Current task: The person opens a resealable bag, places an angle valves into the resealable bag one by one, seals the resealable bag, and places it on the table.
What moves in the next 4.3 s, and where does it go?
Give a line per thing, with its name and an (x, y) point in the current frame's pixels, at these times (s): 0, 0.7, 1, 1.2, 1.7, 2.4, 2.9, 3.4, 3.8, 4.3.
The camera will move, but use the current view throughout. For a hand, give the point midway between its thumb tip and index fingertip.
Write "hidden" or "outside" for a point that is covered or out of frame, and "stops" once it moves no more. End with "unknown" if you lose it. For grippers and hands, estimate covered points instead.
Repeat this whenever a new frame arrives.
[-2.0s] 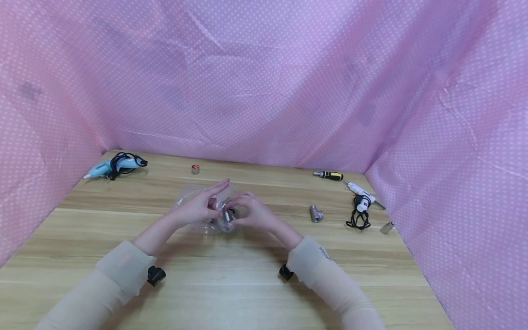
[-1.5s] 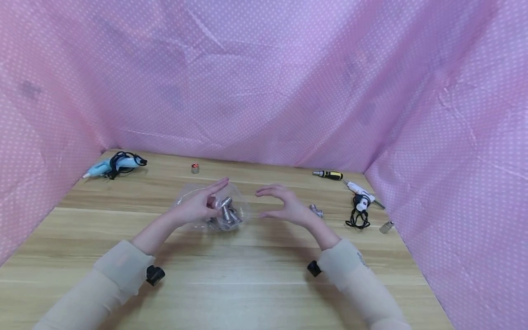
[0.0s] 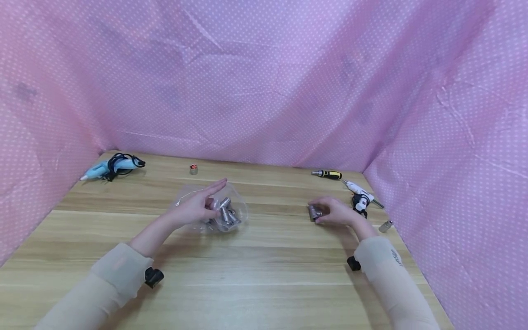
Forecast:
clear resealable plastic bag: (214, 209) (214, 209) (215, 209) (214, 209) (214, 209) (213, 209) (216, 209) (217, 209) (224, 206) (233, 206)
silver metal angle valve: (315, 212) (309, 207) (301, 202) (292, 199) (257, 197) (231, 203) hidden hidden hidden hidden
left hand: (219, 198) (220, 198) (219, 199) (219, 198) (220, 198) (221, 198) (223, 198) (223, 199) (222, 203) (225, 228)
right hand: (312, 214) (306, 208) (297, 203) (288, 200) (253, 199) (225, 204) (239, 195) (234, 189) (241, 183) (250, 173)

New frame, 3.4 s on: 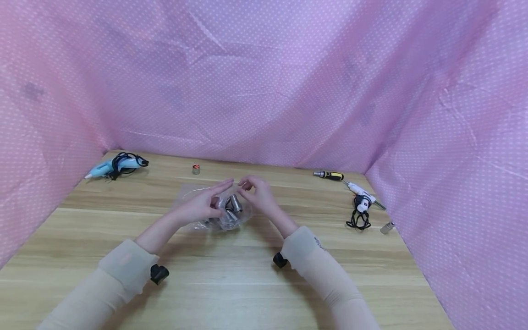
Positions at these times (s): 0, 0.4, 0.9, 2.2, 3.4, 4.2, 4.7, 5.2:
clear resealable plastic bag: (219, 208) (226, 206) (236, 205) (268, 187) (263, 194) (262, 197) (261, 197) (256, 196)
left hand: (225, 199) (224, 203) (227, 227) (233, 155) (237, 168) (236, 171) (235, 170) (226, 167)
right hand: (236, 189) (243, 183) (252, 173) (306, 153) (262, 160) (242, 171) (259, 173) (272, 172)

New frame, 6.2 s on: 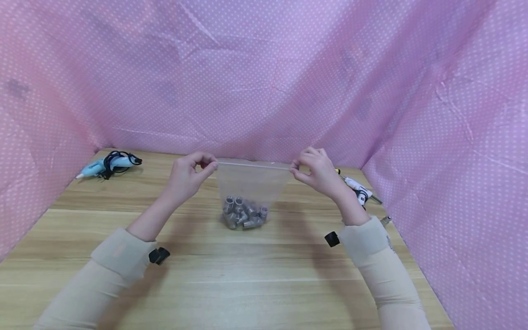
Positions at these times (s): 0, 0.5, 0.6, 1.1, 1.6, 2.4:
left hand: (212, 163) (218, 173) (222, 183) (235, 205) (239, 205) (226, 202)
right hand: (291, 170) (289, 165) (287, 163) (285, 161) (283, 163) (270, 173)

